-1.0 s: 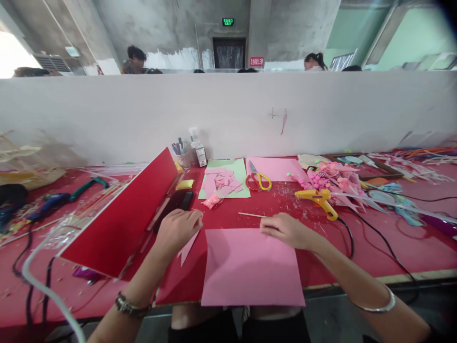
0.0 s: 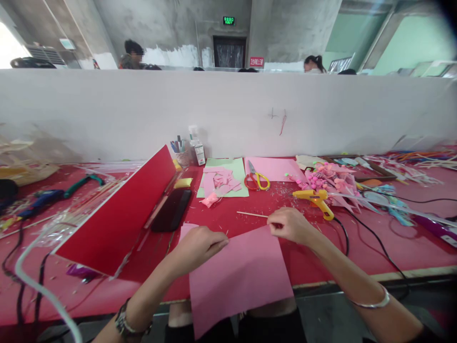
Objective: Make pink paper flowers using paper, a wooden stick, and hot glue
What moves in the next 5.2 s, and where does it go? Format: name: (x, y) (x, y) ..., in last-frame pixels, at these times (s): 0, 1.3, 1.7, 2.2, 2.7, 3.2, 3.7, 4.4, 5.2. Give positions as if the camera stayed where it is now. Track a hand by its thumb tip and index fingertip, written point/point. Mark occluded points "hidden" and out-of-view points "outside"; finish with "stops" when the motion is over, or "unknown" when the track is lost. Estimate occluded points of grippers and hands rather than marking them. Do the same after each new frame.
pink paper sheet: (239, 272) (253, 233) (241, 235) (251, 245) (248, 243) (243, 248) (261, 244) (247, 249) (245, 247)
left hand: (227, 240)/(217, 253) (215, 226)/(221, 229) (230, 226)/(228, 235) (257, 246)/(246, 238) (249, 239)/(247, 234) (230, 225)/(232, 222) (236, 192)/(240, 191) (236, 190)/(227, 201) (225, 191)/(220, 202)
right hand: (274, 225)/(274, 232) (274, 210)/(273, 218) (248, 238)/(257, 234) (242, 260)/(243, 238) (247, 239)/(247, 241) (256, 228)/(247, 224) (285, 219)/(272, 209) (286, 204)/(281, 214) (286, 208)/(291, 223)

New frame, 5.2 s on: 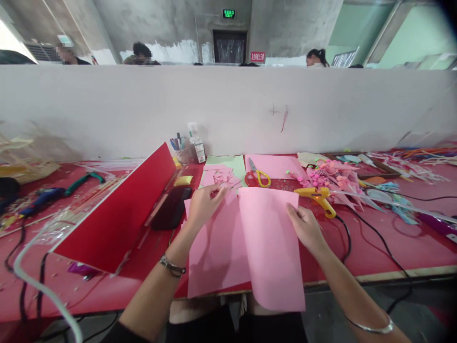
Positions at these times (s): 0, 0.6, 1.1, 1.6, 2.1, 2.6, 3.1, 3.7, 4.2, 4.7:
pink paper sheet: (245, 246) (243, 252) (207, 259) (214, 241) (217, 219) (206, 224) (194, 227) (183, 252) (201, 257) (251, 268)
pink paper half sheet: hidden hidden (277, 236) (281, 236) (288, 216) (292, 213) (283, 147) (268, 170) (272, 172) (272, 172)
left hand: (224, 189)/(219, 200) (197, 208)/(190, 218) (190, 210)/(185, 217) (184, 206)/(189, 199) (194, 216)/(198, 219) (170, 214)/(168, 227) (166, 222)/(168, 229) (150, 243)/(151, 248) (168, 234)/(171, 234) (203, 215)/(205, 206)
right hand: (286, 206)/(292, 221) (289, 209)/(304, 225) (297, 209)/(299, 219) (290, 224)/(286, 219) (307, 210)/(304, 207) (316, 208)/(315, 210) (318, 158)/(311, 144) (272, 155)/(275, 153) (236, 199)/(223, 177) (262, 252)/(258, 244)

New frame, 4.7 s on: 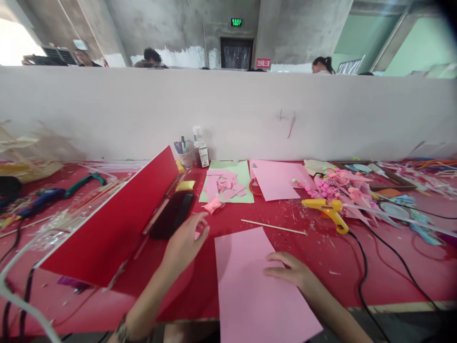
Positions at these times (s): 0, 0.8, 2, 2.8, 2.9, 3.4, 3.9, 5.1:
pink paper sheet: (257, 289) (254, 274) (244, 256) (244, 256) (244, 256) (244, 254) stops
left hand: (206, 226)/(208, 215) (215, 182)/(213, 180) (232, 289)/(241, 282) (222, 267)/(216, 283) (222, 267)/(216, 284) (220, 264)/(216, 260) (256, 271)/(261, 248) (224, 275)/(229, 252)
right hand: (269, 271)/(264, 261) (272, 273)/(268, 267) (277, 285)/(266, 280) (270, 253)/(270, 250) (271, 252)/(270, 246) (270, 251)/(265, 249) (269, 247)/(265, 248) (249, 273)/(238, 263)

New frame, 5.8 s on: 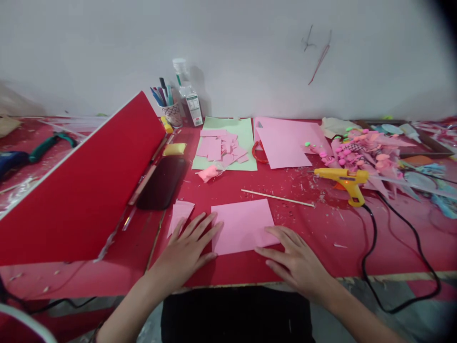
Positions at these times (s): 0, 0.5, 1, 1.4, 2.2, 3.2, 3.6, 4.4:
pink paper sheet: (243, 226) (245, 225) (253, 218) (246, 249) (252, 239) (264, 227) (261, 216) (251, 214)
left hand: (215, 252)/(223, 224) (214, 248)/(223, 224) (239, 230)/(240, 232) (256, 230)/(235, 239) (244, 214)/(236, 222) (248, 246)/(266, 213) (267, 257)/(271, 211) (264, 235)/(263, 191)
right hand: (270, 261)/(258, 250) (285, 249)/(277, 243) (273, 225)/(267, 227) (271, 225)/(263, 229) (255, 217)/(255, 219) (274, 201)/(273, 212) (271, 188)/(268, 194) (247, 259)/(247, 214)

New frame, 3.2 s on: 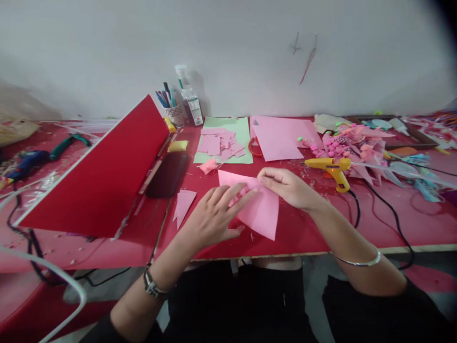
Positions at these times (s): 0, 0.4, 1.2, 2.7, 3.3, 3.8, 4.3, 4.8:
pink paper sheet: (253, 203) (251, 195) (242, 191) (246, 218) (250, 220) (251, 222) (264, 223) (277, 226)
left hand: (242, 222)/(256, 192) (258, 231)/(259, 190) (254, 209)/(251, 172) (211, 198)/(213, 184) (239, 206)/(242, 193) (240, 205)/(245, 189) (244, 212)/(244, 196) unknown
right hand: (260, 180)/(261, 190) (259, 171)/(257, 176) (238, 223)/(237, 189) (276, 185)/(281, 195) (278, 209)/(282, 192) (279, 215)/(278, 195) (281, 226)/(284, 204) (293, 230)/(290, 215)

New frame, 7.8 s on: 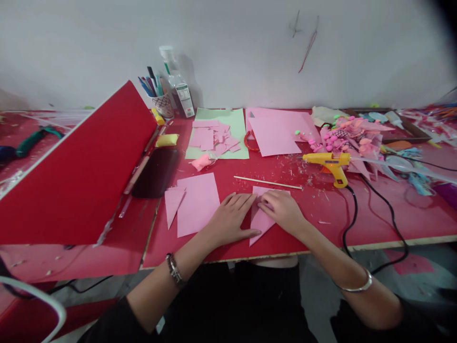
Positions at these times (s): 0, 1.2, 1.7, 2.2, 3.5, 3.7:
pink paper sheet: (265, 212) (265, 212) (267, 209) (267, 209) (278, 213) (286, 216)
left hand: (261, 233)/(258, 197) (257, 244)/(263, 222) (254, 249)/(262, 221) (254, 249)/(264, 221) (262, 239)/(267, 210) (273, 264)/(281, 228)
right hand: (259, 204)/(265, 206) (258, 202)/(264, 205) (274, 235)/(260, 229) (282, 238)/(269, 232) (282, 254)/(284, 222) (282, 251)/(286, 225)

